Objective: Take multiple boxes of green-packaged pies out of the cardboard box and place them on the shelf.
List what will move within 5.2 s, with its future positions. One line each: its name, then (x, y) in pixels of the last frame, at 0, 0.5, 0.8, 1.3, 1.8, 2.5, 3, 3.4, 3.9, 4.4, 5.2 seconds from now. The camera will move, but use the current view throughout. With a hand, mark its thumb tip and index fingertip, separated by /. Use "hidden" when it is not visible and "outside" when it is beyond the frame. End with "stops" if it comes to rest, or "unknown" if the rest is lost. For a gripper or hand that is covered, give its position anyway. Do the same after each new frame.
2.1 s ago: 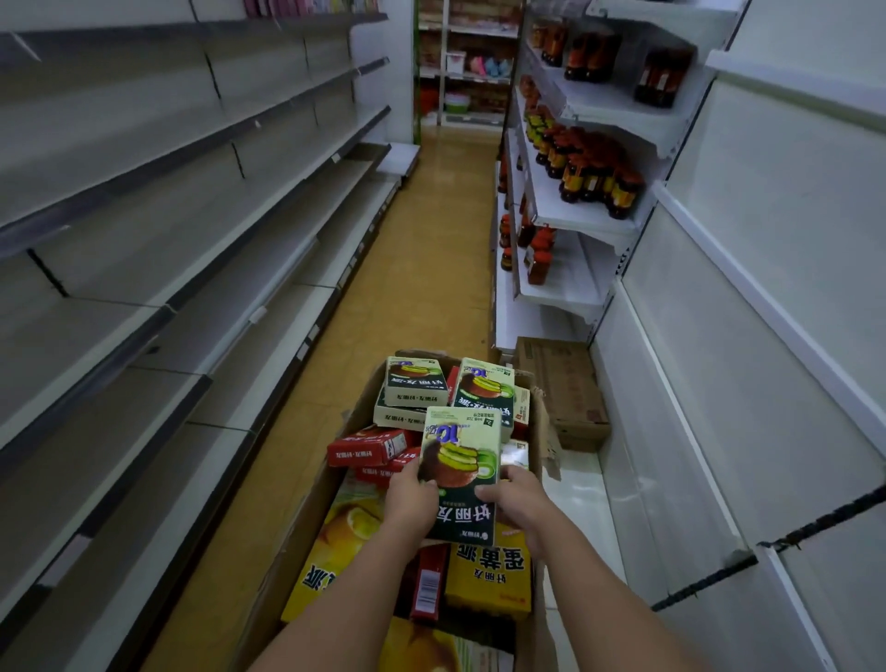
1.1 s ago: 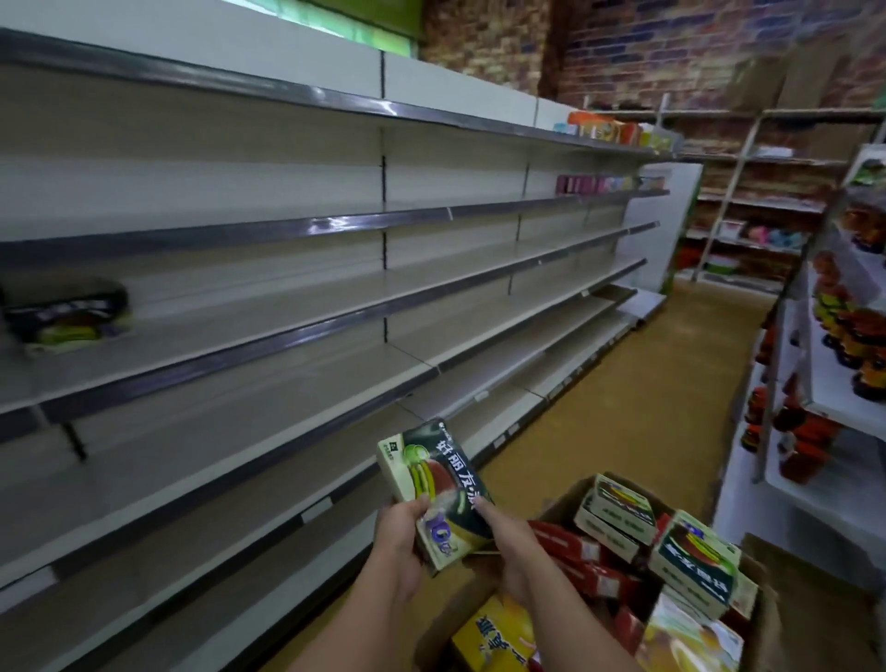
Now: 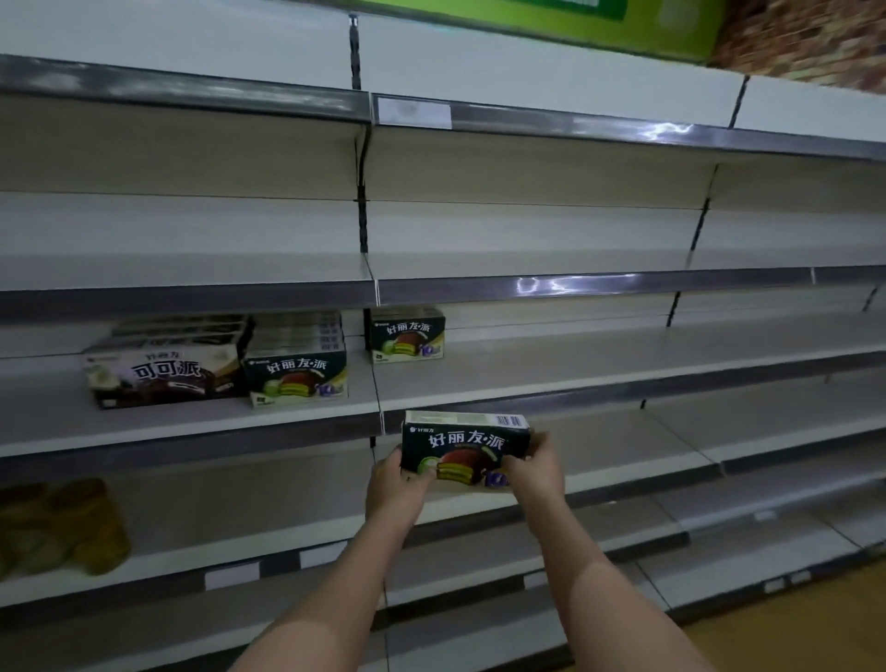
green pie box: (465, 450) (446, 372) (434, 356) (414, 346) stops
left hand: (428, 465)/(417, 446) (424, 394)/(402, 373) (418, 375)/(390, 357) (403, 360)/(380, 343) (403, 353)/(387, 334) (400, 367)/(393, 360) (441, 383)/(436, 377) (465, 435)/(464, 432) (575, 529)/(574, 526) outside outside
right hand: (503, 461)/(515, 440) (479, 380)/(482, 356) (462, 364)/(467, 345) (437, 351)/(443, 339) (436, 345)/(446, 336) (452, 363)/(459, 354) (496, 390)/(498, 382) (518, 448)/(528, 434) (648, 595)/(660, 583) outside outside

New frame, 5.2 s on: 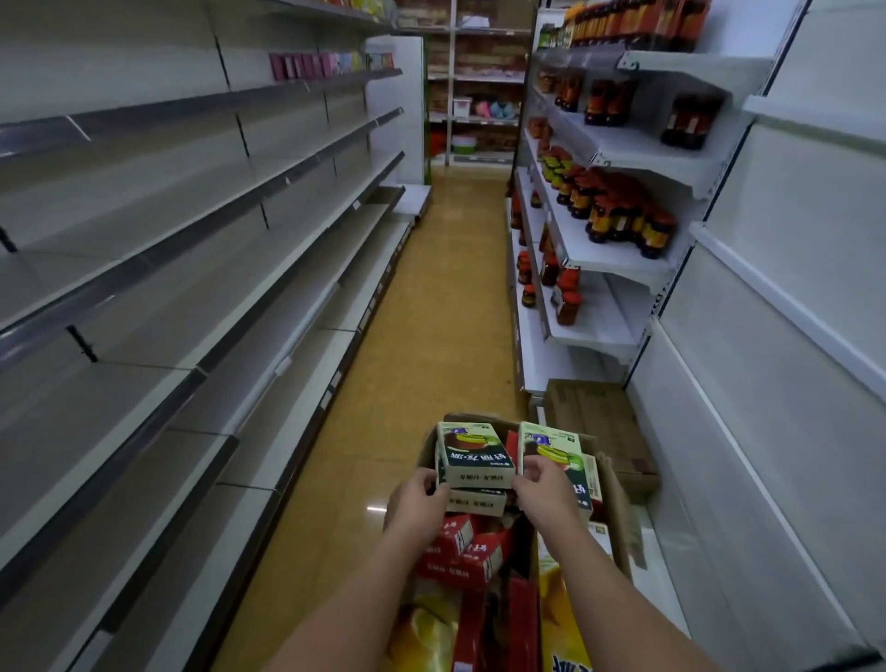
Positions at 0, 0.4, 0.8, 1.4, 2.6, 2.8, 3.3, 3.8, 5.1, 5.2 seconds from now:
green pie box: (473, 453) (471, 450) (471, 454) (445, 463) outside outside outside hidden outside outside
left hand: (445, 480)/(437, 473) (456, 452)/(447, 461) (463, 451)/(452, 459) (425, 461)/(409, 455) outside outside unknown
right hand: (513, 471)/(521, 457) (498, 455)/(513, 440) (496, 455)/(504, 454) (445, 516)/(455, 457) outside outside outside outside outside outside

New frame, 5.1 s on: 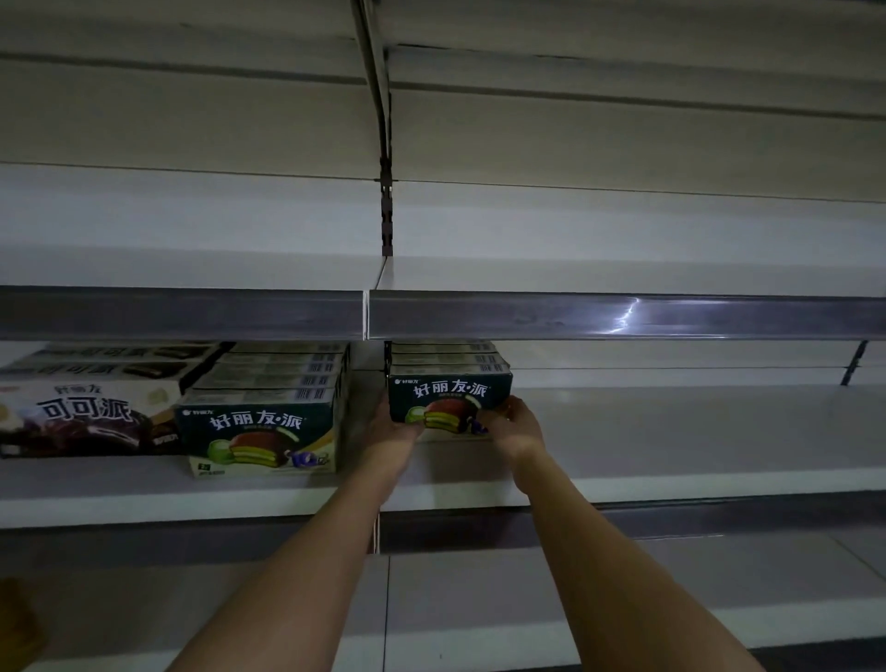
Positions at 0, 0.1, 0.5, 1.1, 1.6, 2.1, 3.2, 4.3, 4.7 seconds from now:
left hand: (420, 422)/(398, 387) (422, 423)/(397, 387) (417, 426)/(389, 392) (447, 462)/(428, 438) (531, 564)/(518, 542) outside unknown
right hand: (481, 412)/(491, 402) (479, 412)/(491, 400) (478, 414)/(491, 403) (527, 466)/(548, 435) (639, 622)/(660, 578) outside unknown

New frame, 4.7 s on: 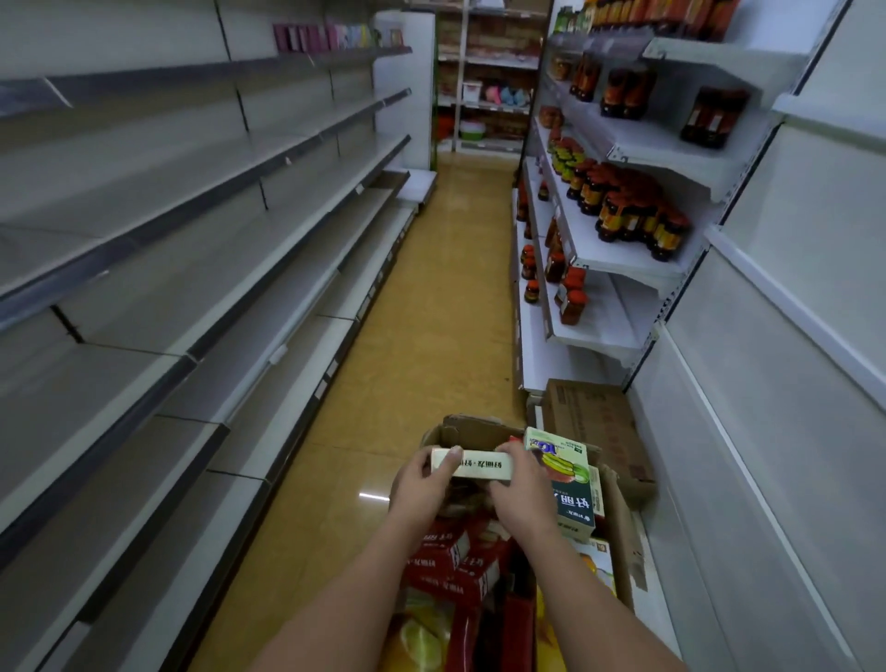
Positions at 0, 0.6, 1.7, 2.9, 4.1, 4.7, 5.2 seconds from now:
green pie box: (471, 466) (414, 565) outside hidden hidden hidden hidden
left hand: (459, 448)/(456, 453) (395, 508)/(384, 487) outside unknown
right hand: (493, 481)/(491, 454) (438, 485)/(448, 460) outside unknown

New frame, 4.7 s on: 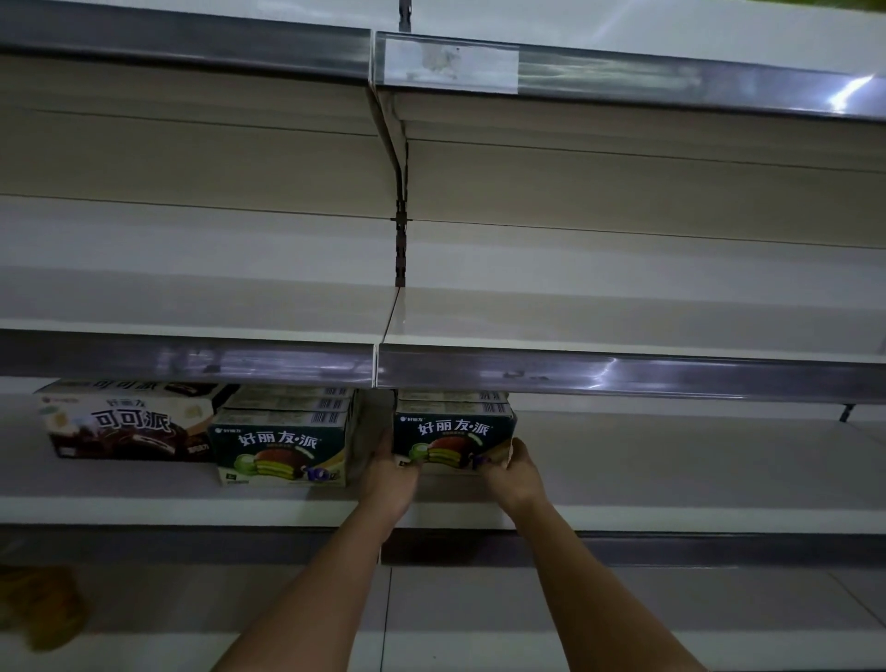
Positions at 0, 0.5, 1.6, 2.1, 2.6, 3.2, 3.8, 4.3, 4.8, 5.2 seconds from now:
left hand: (418, 460)/(389, 427) (433, 482)/(418, 466) outside unknown
right hand: (477, 461)/(494, 446) (516, 498)/(532, 468) outside unknown

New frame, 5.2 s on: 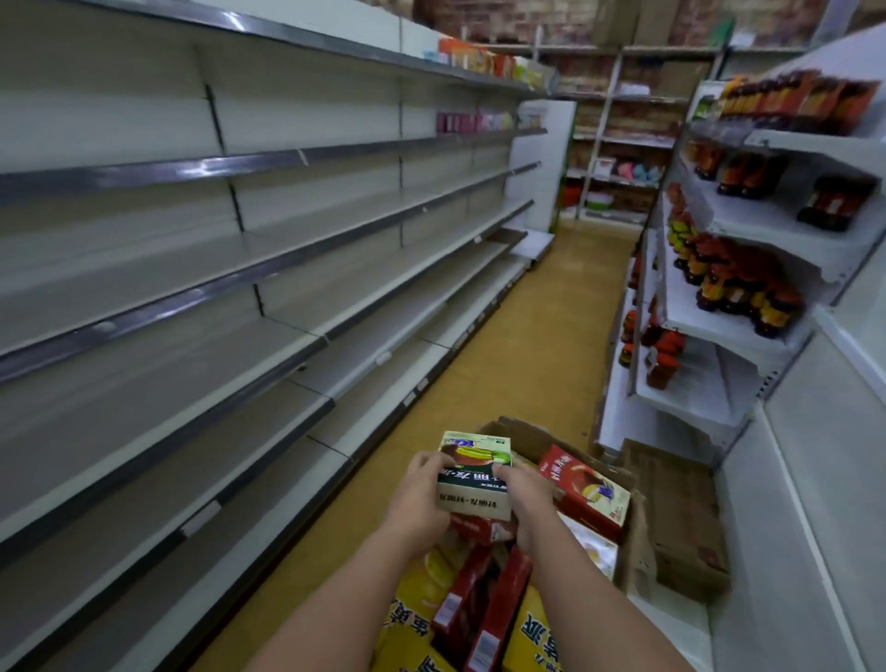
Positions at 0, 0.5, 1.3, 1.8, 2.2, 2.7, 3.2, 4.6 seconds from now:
green pie box: (475, 474) (312, 518) outside outside outside outside outside outside
left hand: (459, 512)/(461, 459) (275, 481)/(266, 473) outside outside outside outside outside outside
right hand: (496, 468)/(489, 470) (327, 492)/(326, 479) outside outside outside outside outside outside

